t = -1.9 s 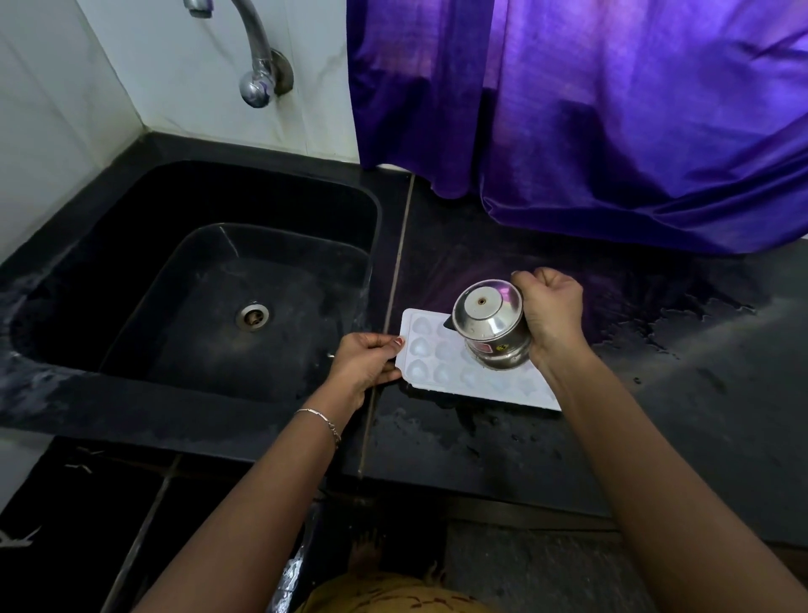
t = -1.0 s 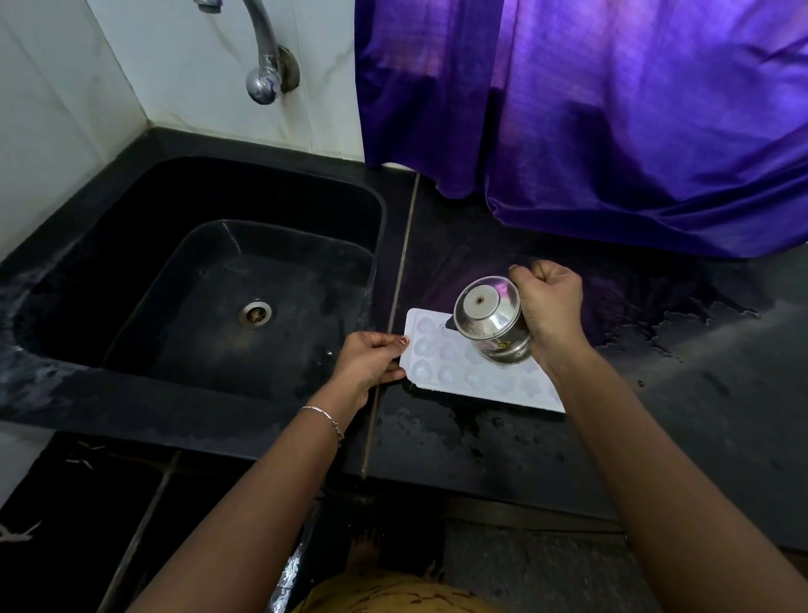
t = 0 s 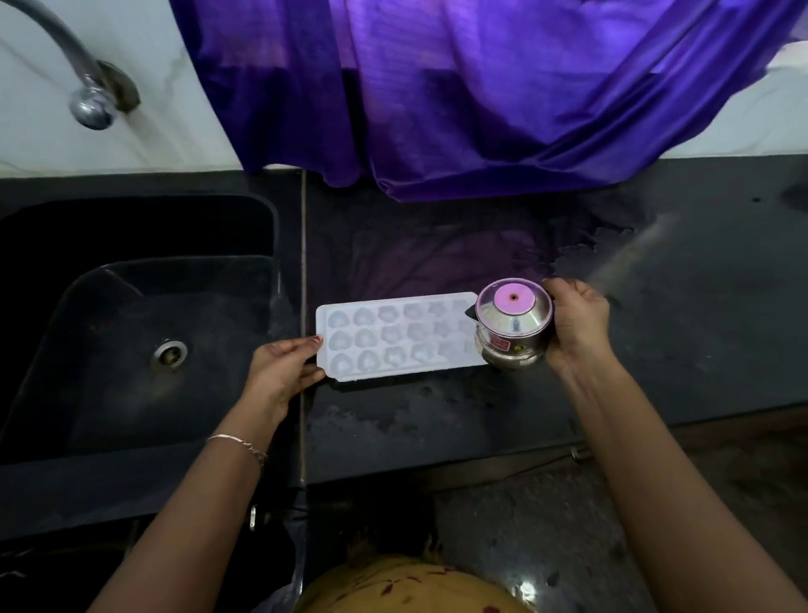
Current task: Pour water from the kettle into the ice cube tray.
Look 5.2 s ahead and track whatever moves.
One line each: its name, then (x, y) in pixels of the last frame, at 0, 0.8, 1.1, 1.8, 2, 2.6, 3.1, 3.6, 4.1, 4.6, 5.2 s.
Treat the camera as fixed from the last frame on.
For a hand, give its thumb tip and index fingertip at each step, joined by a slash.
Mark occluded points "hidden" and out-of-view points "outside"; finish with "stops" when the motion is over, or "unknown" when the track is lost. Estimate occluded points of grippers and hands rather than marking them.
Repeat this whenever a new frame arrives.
small steel kettle: (513, 324) (534, 337) (530, 336) (528, 331) (527, 334) (514, 331) (511, 329) (509, 329) (487, 328) stops
right hand: (538, 287)/(559, 294) (562, 304)/(587, 316) (559, 302)/(578, 314) (554, 298)/(576, 309) (555, 303)/(582, 312) (539, 292)/(563, 304) (533, 288)/(553, 300) (534, 291)/(560, 301) (506, 284)/(530, 297) (503, 280)/(521, 296) (503, 278)/(531, 292)

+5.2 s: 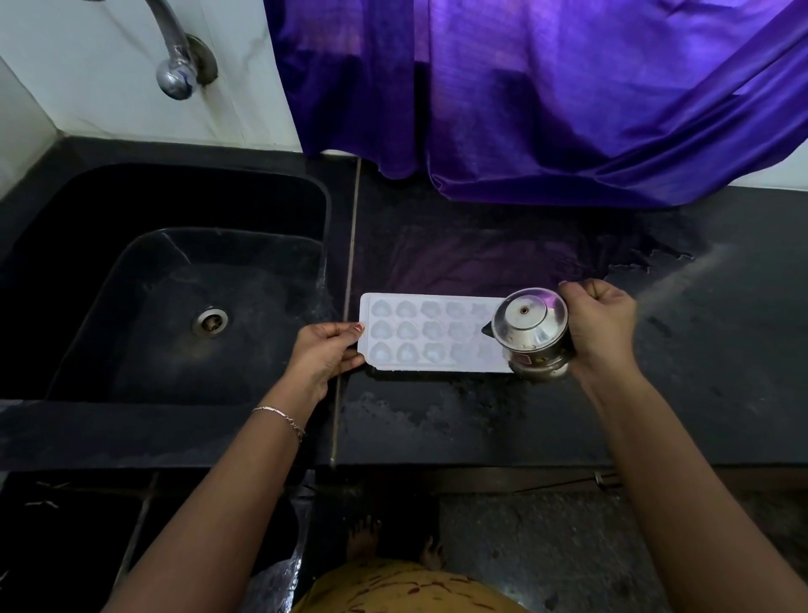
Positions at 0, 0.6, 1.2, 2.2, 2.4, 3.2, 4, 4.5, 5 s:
small steel kettle: (533, 331) (511, 324) (506, 323) (488, 318) (482, 316) (474, 309) (458, 314) (441, 317) (438, 314)
right hand: (558, 288)/(588, 305) (533, 275)/(566, 293) (526, 268)/(555, 291) (507, 266)/(537, 283) (501, 260)/(529, 281) (491, 252)/(517, 272) (477, 264)/(505, 277) (453, 260)/(470, 284) (453, 253)/(477, 277)

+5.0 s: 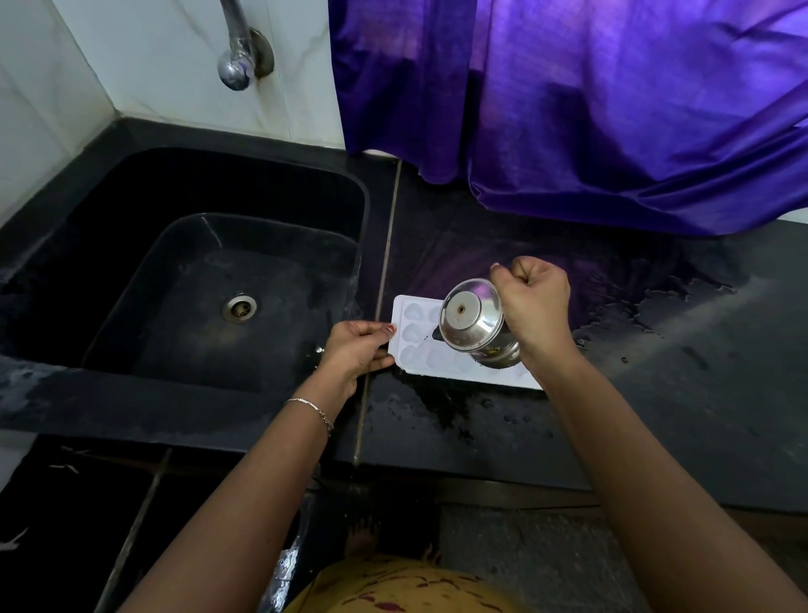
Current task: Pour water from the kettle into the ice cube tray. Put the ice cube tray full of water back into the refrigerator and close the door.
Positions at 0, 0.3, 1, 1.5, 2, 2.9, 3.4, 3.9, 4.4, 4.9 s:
small steel kettle: (478, 324) (480, 323) (583, 316) (586, 289) (580, 273) (585, 276) (585, 276) (585, 276) (585, 276) hidden
white ice cube tray: (473, 345) (474, 344) (477, 343) (475, 343) (476, 344) (477, 343) (475, 330) (400, 314) (274, 330) (151, 478)
left hand: (395, 327)/(397, 332) (395, 327)/(397, 331) (396, 327)/(399, 331) (394, 327)/(396, 331) (394, 327)/(398, 329) (396, 326)/(399, 330) (389, 319)/(391, 320) (300, 311)/(307, 312) (140, 361)/(151, 360) outside
right hand: (497, 264)/(522, 290) (504, 275)/(527, 293) (656, 279)/(639, 297) (662, 271)/(657, 286) (630, 245)/(623, 260) (562, 347)/(559, 338) (559, 330)/(551, 323) (488, 304)/(481, 297) (368, 295)/(360, 288) (252, 372)/(242, 365)

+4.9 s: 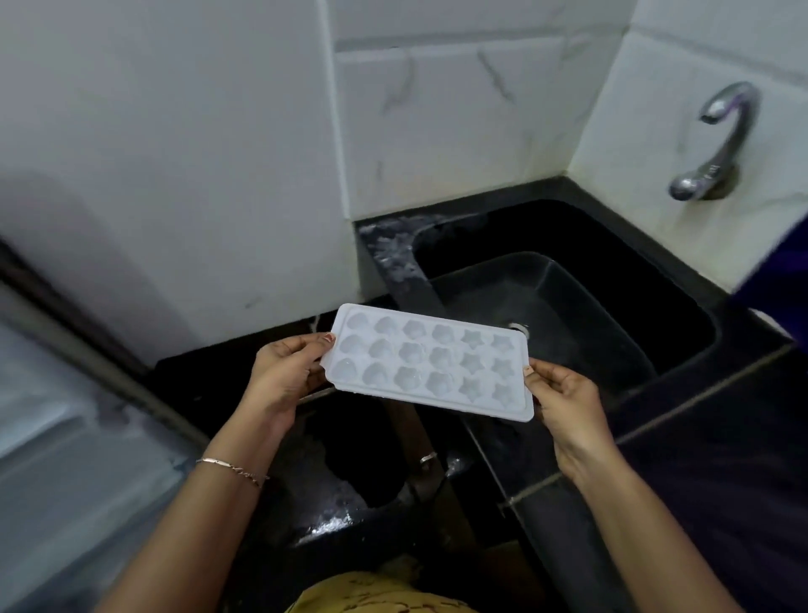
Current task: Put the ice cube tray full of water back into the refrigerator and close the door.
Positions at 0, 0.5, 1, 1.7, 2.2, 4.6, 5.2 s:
white ice cube tray: (429, 361) (249, 417) outside outside hidden hidden hidden
left hand: (332, 339)/(337, 342) (107, 453)/(109, 454) outside unknown
right hand: (521, 368)/(517, 359) (351, 377)/(347, 366) (84, 438)/(82, 429) outside outside unknown

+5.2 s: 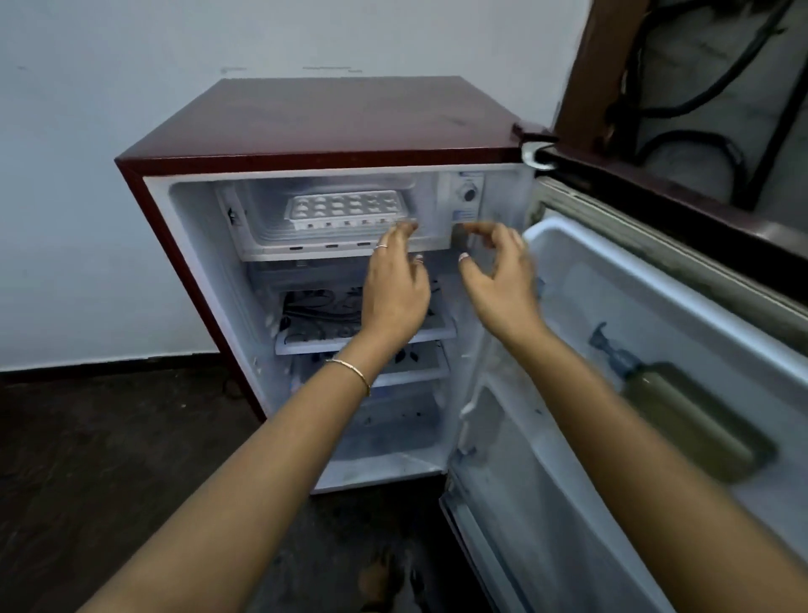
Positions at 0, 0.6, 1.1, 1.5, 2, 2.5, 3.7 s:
maroon refrigerator door: (625, 423) (760, 551) (704, 611) outside (269, 609) (325, 414) (365, 337)
left hand: (414, 258)/(414, 220) outside outside (587, 556)/(674, 461) (77, 388)/(174, 431) (54, 284)/(71, 230) (179, 229)/(120, 146)
right hand: (466, 258)/(463, 228) outside outside outside (256, 448)/(231, 371) (197, 285)/(187, 199) (221, 253)/(211, 139)

